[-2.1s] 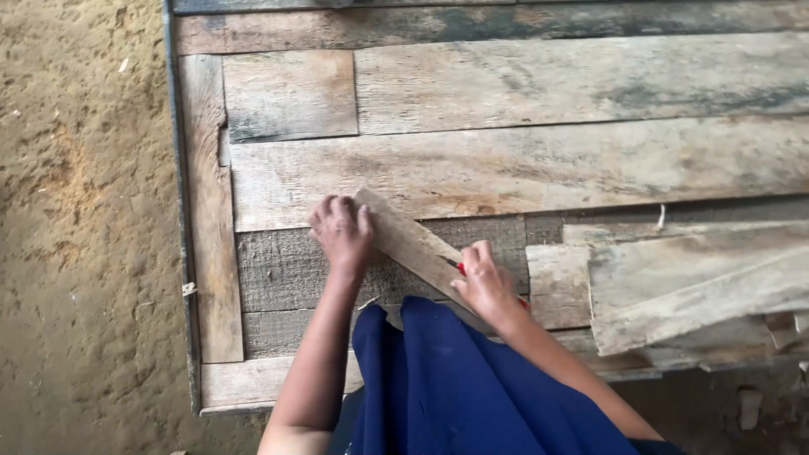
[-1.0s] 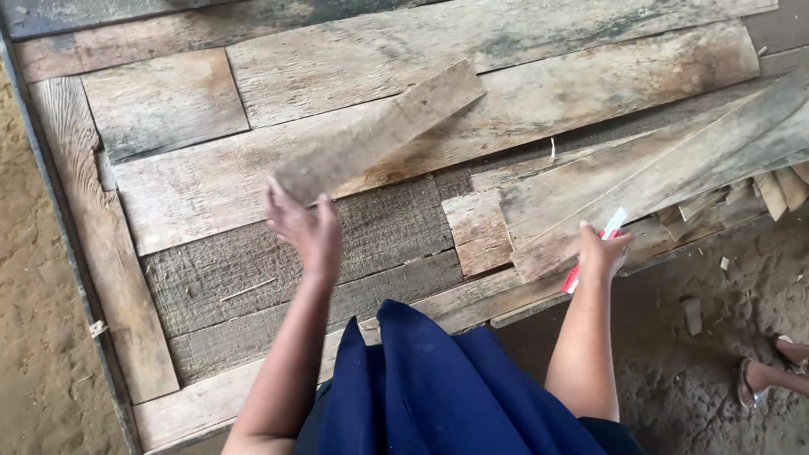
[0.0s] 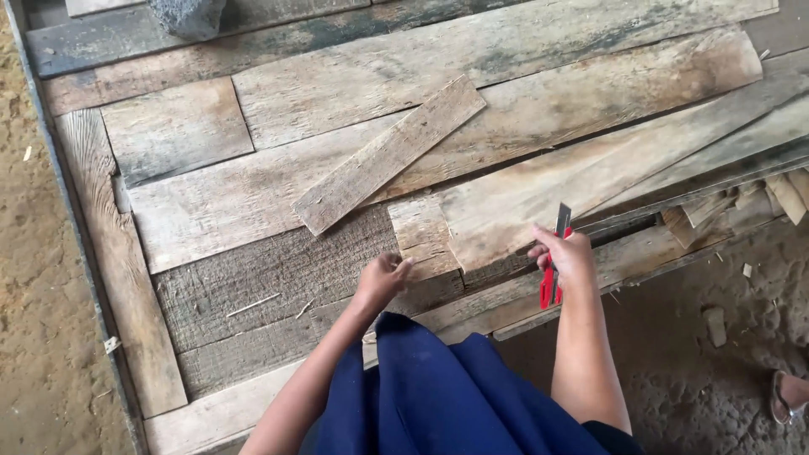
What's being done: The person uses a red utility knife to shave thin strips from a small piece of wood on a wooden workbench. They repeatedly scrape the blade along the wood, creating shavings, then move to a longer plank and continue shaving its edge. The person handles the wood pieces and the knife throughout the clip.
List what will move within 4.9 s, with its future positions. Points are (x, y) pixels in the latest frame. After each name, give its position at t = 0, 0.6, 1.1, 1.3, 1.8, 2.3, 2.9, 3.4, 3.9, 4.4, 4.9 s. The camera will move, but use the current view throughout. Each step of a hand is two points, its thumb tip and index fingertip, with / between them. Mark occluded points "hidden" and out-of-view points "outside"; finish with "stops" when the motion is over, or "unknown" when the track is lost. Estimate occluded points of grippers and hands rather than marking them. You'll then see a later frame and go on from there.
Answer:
red utility knife: (555, 259) (479, 226) (481, 255) (552, 262) (574, 254) (571, 249) (531, 257) (547, 245) (493, 267) (483, 274) (480, 266)
short narrow wood strip: (391, 154) (389, 153) (345, 134) (383, 131) stops
long tapered veneer strip: (638, 164) (574, 128) (488, 58) stops
wide grey veneer plank: (569, 177) (626, 171) (626, 171) (626, 171) (642, 164) (611, 177) (482, 170) (449, 197) (420, 225) (401, 244) (397, 219)
rust-stained veneer plank: (426, 238) (417, 239) (417, 239) (417, 239) (417, 239) (417, 239) (604, 192) (615, 211) (576, 225) stops
left hand: (421, 262)/(410, 267) (327, 227)/(310, 192) (301, 180)/(276, 133) (340, 189)/(331, 161) (456, 233)/(434, 222) (459, 218)/(431, 205) (275, 248)/(267, 236) (252, 277)/(243, 263) (213, 323)/(179, 327) (339, 311)/(314, 275) (294, 297)/(278, 295)
right hand: (531, 225)/(542, 243) (471, 192)/(489, 201) (463, 228)/(477, 221) (541, 233)/(563, 235) (566, 224)/(570, 233) (560, 213)/(567, 223) (505, 254)/(494, 238) (539, 211)/(549, 215) (480, 239)/(489, 245) (469, 249)/(476, 252) (471, 234)/(476, 234)

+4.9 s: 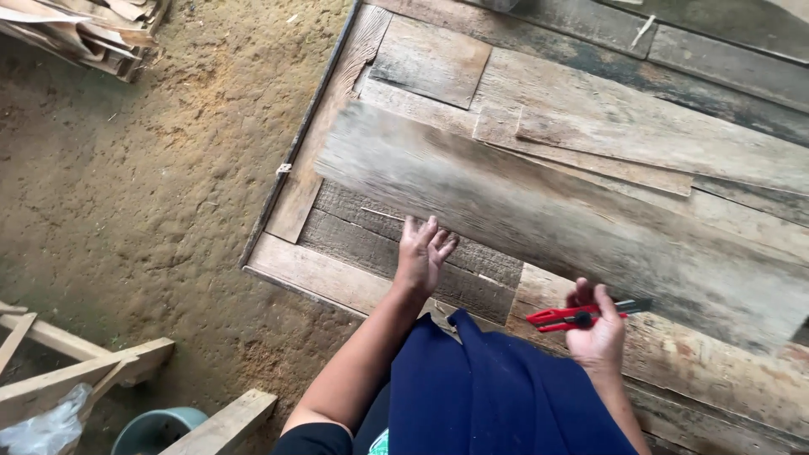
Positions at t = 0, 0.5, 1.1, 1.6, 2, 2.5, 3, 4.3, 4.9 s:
red utility knife: (583, 316) (550, 325) (642, 217) (643, 181) (659, 182) (536, 229) (550, 265) (555, 216) (531, 188)
short narrow wood strip: (582, 161) (582, 161) (582, 161) (582, 161) (581, 140) (503, 186) (504, 191) (502, 187) (501, 182)
wide grey veneer plank: (550, 225) (385, 81) (366, 194) (362, 156) (370, 158) (377, 155) (374, 168) (363, 164) (354, 157)
left hand: (433, 220)/(410, 215) outside (446, 179)/(446, 173) (473, 234)/(494, 181) (475, 238)/(506, 193) (495, 197)/(499, 157) (509, 213)/(505, 173) (508, 220)/(504, 171) (507, 218)/(506, 166)
right hand: (597, 285)/(601, 289) (532, 297)/(531, 290) (626, 210)/(634, 203) (613, 177)/(620, 160) (636, 178)/(634, 164) (519, 220)/(522, 215) (540, 247)/(551, 242) (554, 190)/(551, 193) (517, 161)/(525, 161)

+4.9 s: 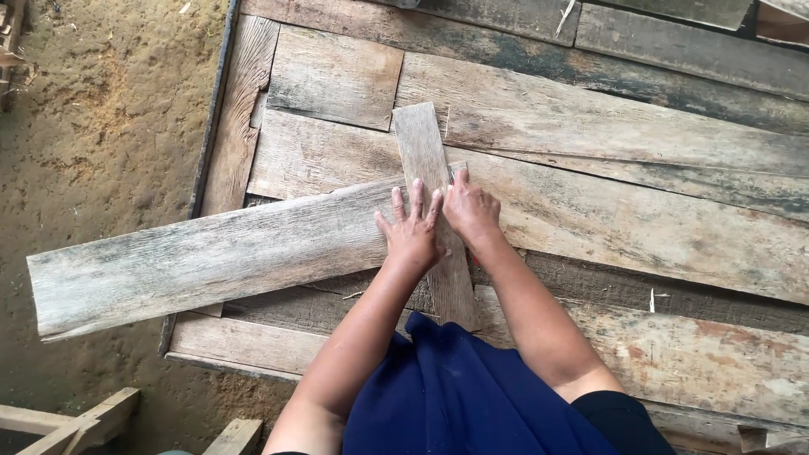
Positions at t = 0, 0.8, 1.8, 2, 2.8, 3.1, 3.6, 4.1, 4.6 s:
red utility knife: (468, 217) (475, 276) (494, 304) (497, 290) (467, 243) (472, 242) (479, 274) (484, 320) (497, 312)
right hand: (448, 191)/(457, 186) (458, 227)/(464, 218) (470, 266)/(478, 265) (470, 246)/(479, 246) (447, 190)/(454, 184) (443, 192)/(455, 184) (453, 219)/(462, 214) (463, 269)/(473, 259) (470, 275)/(479, 269)

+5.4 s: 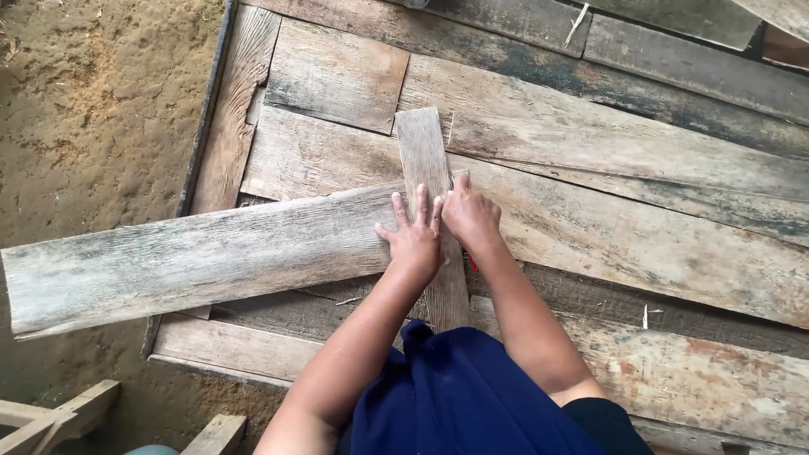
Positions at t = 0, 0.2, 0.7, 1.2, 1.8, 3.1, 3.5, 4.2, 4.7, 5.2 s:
red utility knife: (471, 253) (473, 253) (484, 315) (500, 339) (564, 292) (545, 279) stops
wide grey veneer plank: (236, 255) (237, 254) (239, 254) (238, 258) (240, 258) (233, 257) (233, 258) (224, 259) (224, 263) (219, 265)
small wood offcut: hidden hidden hidden hidden (464, 210) (461, 203) (454, 188) (493, 207) (472, 255) (485, 265)
left hand: (444, 262)/(437, 203) (442, 262)/(437, 203) (441, 261)/(438, 203) (447, 266)/(438, 205) (445, 264)/(440, 205) (443, 263)/(441, 205) (443, 266)/(440, 207) (444, 264)/(439, 205) (426, 251)/(434, 208) (386, 228)/(386, 199)
right hand: (452, 196)/(457, 188) (449, 194)/(459, 187) (460, 254)/(466, 253) (472, 292)/(475, 289) (515, 230)/(525, 212) (465, 224)/(470, 213) (459, 199)/(461, 169) (492, 198)/(490, 174) (473, 264)/(470, 255) (473, 251)/(472, 243)

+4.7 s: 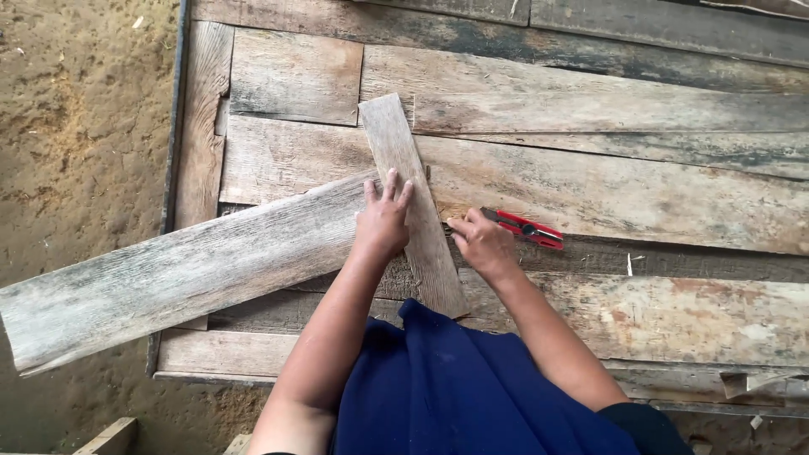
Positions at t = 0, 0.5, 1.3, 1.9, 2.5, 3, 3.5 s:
red utility knife: (523, 229) (523, 229) (523, 229) (523, 229) (594, 280) (656, 326) (481, 368)
short narrow wood strip: (413, 207) (409, 207) (414, 199) (541, 165) (548, 154) (585, 172) (585, 172)
wide grey veneer plank: (209, 269) (204, 271) (200, 273) (238, 167) (96, 305) (389, 236) (416, 248)
left hand: (405, 230)/(406, 188) (362, 213)/(358, 186) (338, 203)/(339, 188) (153, 176)/(154, 154) outside (223, 282)/(236, 279) (306, 273)/(296, 276)
right hand: (454, 237)/(450, 229) (448, 222)/(446, 214) (429, 255)/(447, 234) (556, 191)/(567, 174) (508, 223)/(512, 224) (666, 245)/(697, 249) (454, 340)/(445, 329)

